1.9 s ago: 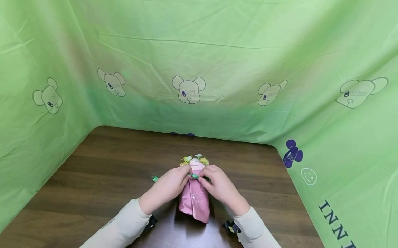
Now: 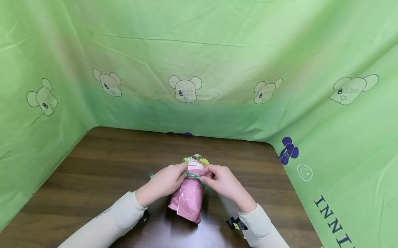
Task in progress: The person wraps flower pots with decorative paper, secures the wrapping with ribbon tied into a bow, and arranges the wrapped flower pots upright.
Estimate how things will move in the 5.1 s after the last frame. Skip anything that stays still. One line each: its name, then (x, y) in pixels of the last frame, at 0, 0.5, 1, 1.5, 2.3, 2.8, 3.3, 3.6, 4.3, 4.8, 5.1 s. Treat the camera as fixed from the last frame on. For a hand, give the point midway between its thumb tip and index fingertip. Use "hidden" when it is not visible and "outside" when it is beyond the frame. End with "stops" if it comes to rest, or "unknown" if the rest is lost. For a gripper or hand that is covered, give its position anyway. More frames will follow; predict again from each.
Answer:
left hand: (189, 177) (189, 177) (187, 178) (177, 175) (164, 175) (160, 177) (156, 176) (156, 177) (153, 180) (157, 182) (170, 177)
right hand: (205, 180) (217, 184) (221, 182) (230, 182) (239, 182) (244, 184) (247, 183) (250, 184) (254, 187) (250, 187) (232, 179)

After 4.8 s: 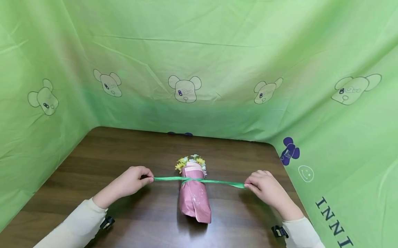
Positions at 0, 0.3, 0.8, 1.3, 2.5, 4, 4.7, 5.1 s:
left hand: (156, 182) (170, 177) (187, 177) (183, 179) (188, 187) (178, 182) (171, 178) (183, 167)
right hand: (250, 188) (232, 179) (206, 182) (210, 181) (196, 181) (211, 185) (216, 183) (209, 169)

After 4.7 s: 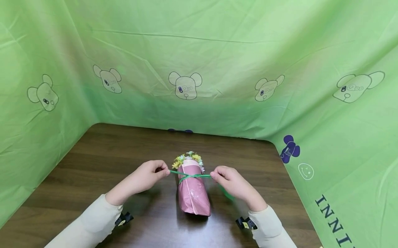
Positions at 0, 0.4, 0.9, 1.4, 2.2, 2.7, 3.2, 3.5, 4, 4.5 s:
green ribbon: (190, 176) (191, 176) (192, 173) (193, 170) (193, 173) (197, 171) (194, 175) (195, 173) (194, 170) (191, 171)
left hand: (171, 175) (183, 165) (193, 163) (196, 168) (196, 170) (200, 173) (195, 170) (196, 170) (196, 166) (193, 167)
right hand: (216, 180) (209, 167) (205, 158) (203, 162) (197, 168) (203, 164) (196, 171) (196, 176) (199, 168) (201, 168)

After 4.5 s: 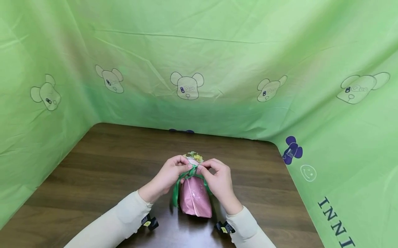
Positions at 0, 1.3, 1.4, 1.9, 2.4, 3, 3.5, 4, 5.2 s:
flower pot wrapped in pink paper: (195, 185) (195, 185) (195, 185) (195, 185) (195, 185) (195, 185) (195, 185) (184, 191) (194, 187)
green ribbon: (193, 172) (191, 172) (191, 172) (190, 174) (190, 174) (188, 175) (185, 175) (173, 178) (188, 175)
left hand: (194, 168) (185, 170) (184, 171) (183, 172) (180, 173) (177, 174) (173, 173) (171, 172) (182, 184)
right hand: (202, 168) (213, 172) (214, 173) (216, 175) (218, 176) (220, 178) (224, 178) (217, 177) (203, 185)

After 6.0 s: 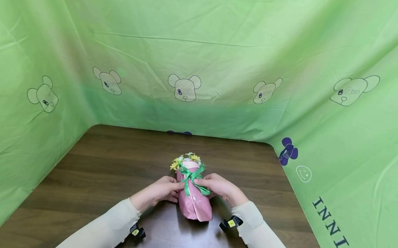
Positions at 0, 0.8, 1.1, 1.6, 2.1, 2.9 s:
flower pot wrapped in pink paper: (193, 188) (193, 171) (194, 168) (194, 170) (195, 172) (196, 174)
green ribbon: (190, 176) (193, 180) (193, 182) (194, 185) (194, 188) (195, 190)
left hand: (188, 188) (188, 174) (188, 172) (190, 171) (189, 175) (191, 176)
right hand: (200, 186) (204, 172) (204, 171) (203, 173) (202, 176) (204, 178)

